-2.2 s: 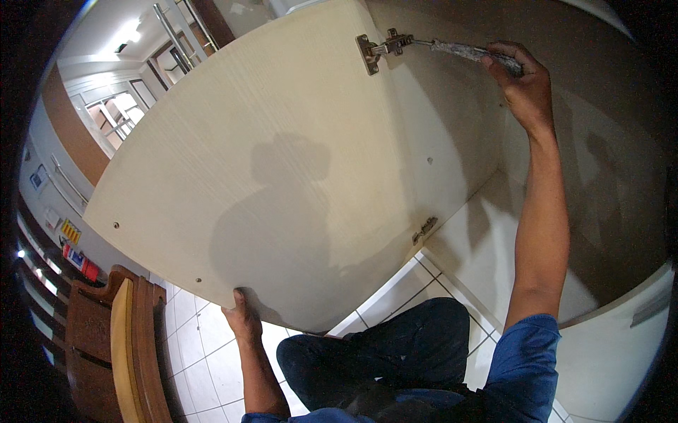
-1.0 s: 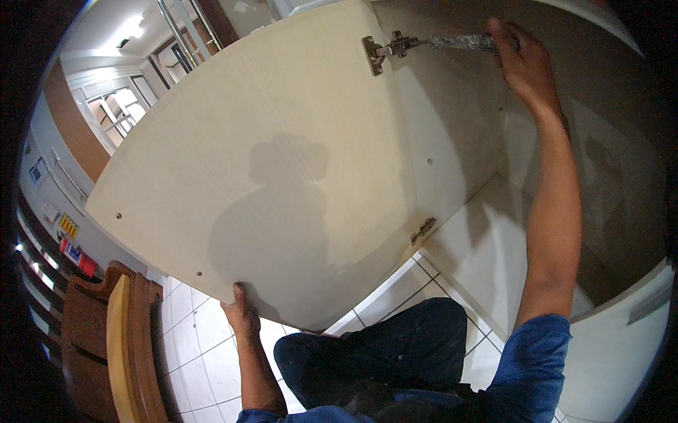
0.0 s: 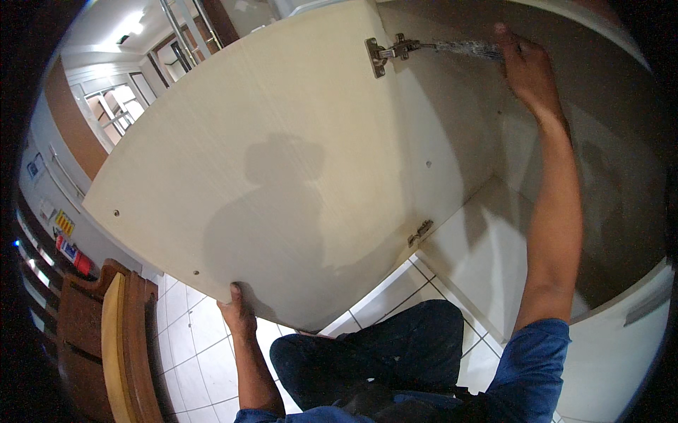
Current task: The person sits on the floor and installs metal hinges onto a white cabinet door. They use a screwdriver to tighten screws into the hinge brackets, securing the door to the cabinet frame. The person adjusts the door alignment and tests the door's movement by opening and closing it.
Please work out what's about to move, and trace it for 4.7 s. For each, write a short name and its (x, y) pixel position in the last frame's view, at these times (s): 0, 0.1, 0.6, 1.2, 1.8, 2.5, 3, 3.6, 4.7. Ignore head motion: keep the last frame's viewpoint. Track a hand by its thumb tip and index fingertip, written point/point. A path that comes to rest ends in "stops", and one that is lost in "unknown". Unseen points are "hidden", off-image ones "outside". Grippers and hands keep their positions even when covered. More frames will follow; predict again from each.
right hand: (491, 36)/(497, 32) (493, 35)/(498, 30) (490, 31)/(494, 33) (489, 35)/(493, 27) (491, 33)/(491, 37) (490, 40)/(499, 31) (484, 49)/(489, 37) (494, 36)/(495, 31) (493, 63)/(490, 44)

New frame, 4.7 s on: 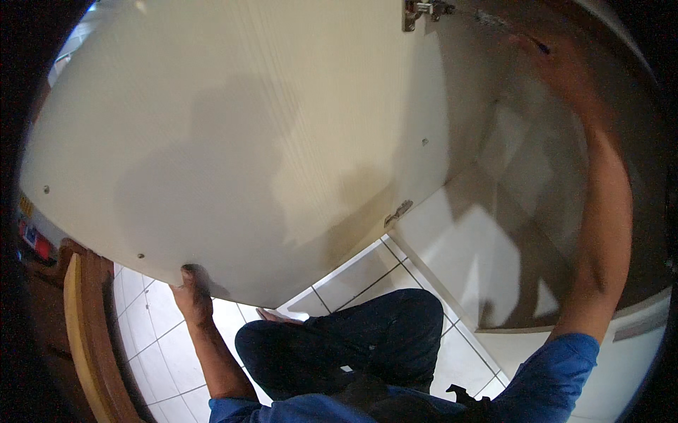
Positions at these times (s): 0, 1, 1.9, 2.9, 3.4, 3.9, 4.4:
clear-handled screwdriver: (502, 25) (473, 251) (462, 411) stops
white cabinet door: (233, 132) (242, 137) (262, 176) (262, 176) (262, 176) (262, 176) (266, 188)
left hand: (184, 267)/(181, 257) (200, 272)/(202, 262) (218, 328)/(215, 322) unknown
right hand: (517, 41)/(515, 23) (458, 257)/(470, 245) (462, 417)/(486, 406) (462, 410)/(486, 409) (464, 422)/(485, 421) stops

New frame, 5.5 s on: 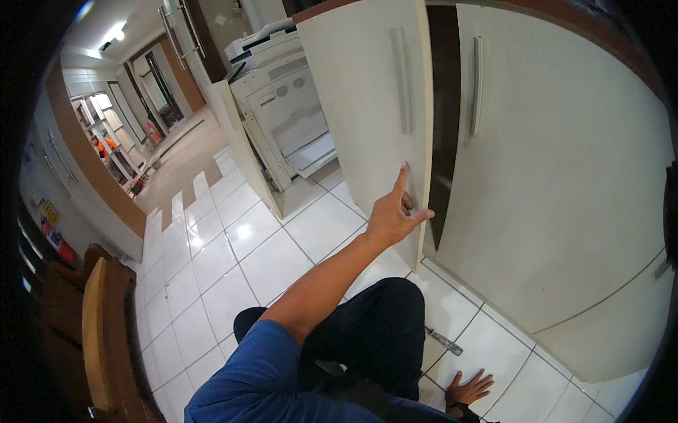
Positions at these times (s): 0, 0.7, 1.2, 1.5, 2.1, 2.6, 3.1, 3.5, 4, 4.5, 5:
white cabinet door: (373, 122) (392, 116) (389, 145) (389, 145) (389, 145) (389, 145) (389, 145) (389, 145) (390, 121) (387, 120) (356, 107)
left hand: (429, 216)/(400, 165) (438, 180)/(423, 148) (354, 220)/(345, 212) (334, 265)/(326, 261) (353, 282)/(348, 273) (342, 290)/(335, 283) (339, 295)/(330, 287) (340, 296)/(331, 288) (346, 291)/(339, 283) (361, 269)/(353, 254) (410, 224)/(370, 188)
right hand: (460, 375)/(486, 371) (458, 374)/(485, 373) (456, 343)/(478, 329) (444, 348)/(452, 336) (447, 289)/(452, 288) (442, 260)/(436, 257) (443, 263)/(437, 258) (445, 258)/(436, 259) (446, 252)/(440, 263) (437, 258)/(430, 270) (406, 277)/(405, 284)

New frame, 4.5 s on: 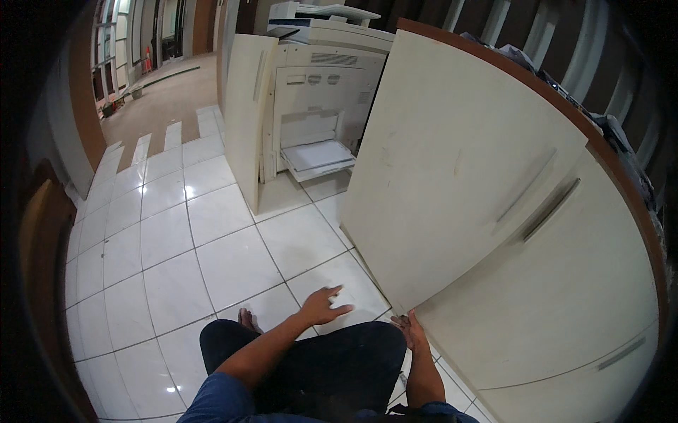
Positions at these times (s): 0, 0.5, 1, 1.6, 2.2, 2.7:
white cabinet door: (445, 180) (454, 171) (422, 178) (339, 151) (304, 140) (291, 138)
left hand: (352, 309)/(341, 287) (431, 288)/(409, 244) (398, 294)/(384, 253) (350, 289)/(349, 279) (297, 271)/(293, 261) (261, 246)/(254, 234)
right hand: (414, 310)/(399, 316) (383, 321)/(376, 325) (371, 331)/(365, 324) (401, 350)/(403, 345) (400, 396)/(414, 383) (406, 393)/(413, 386)

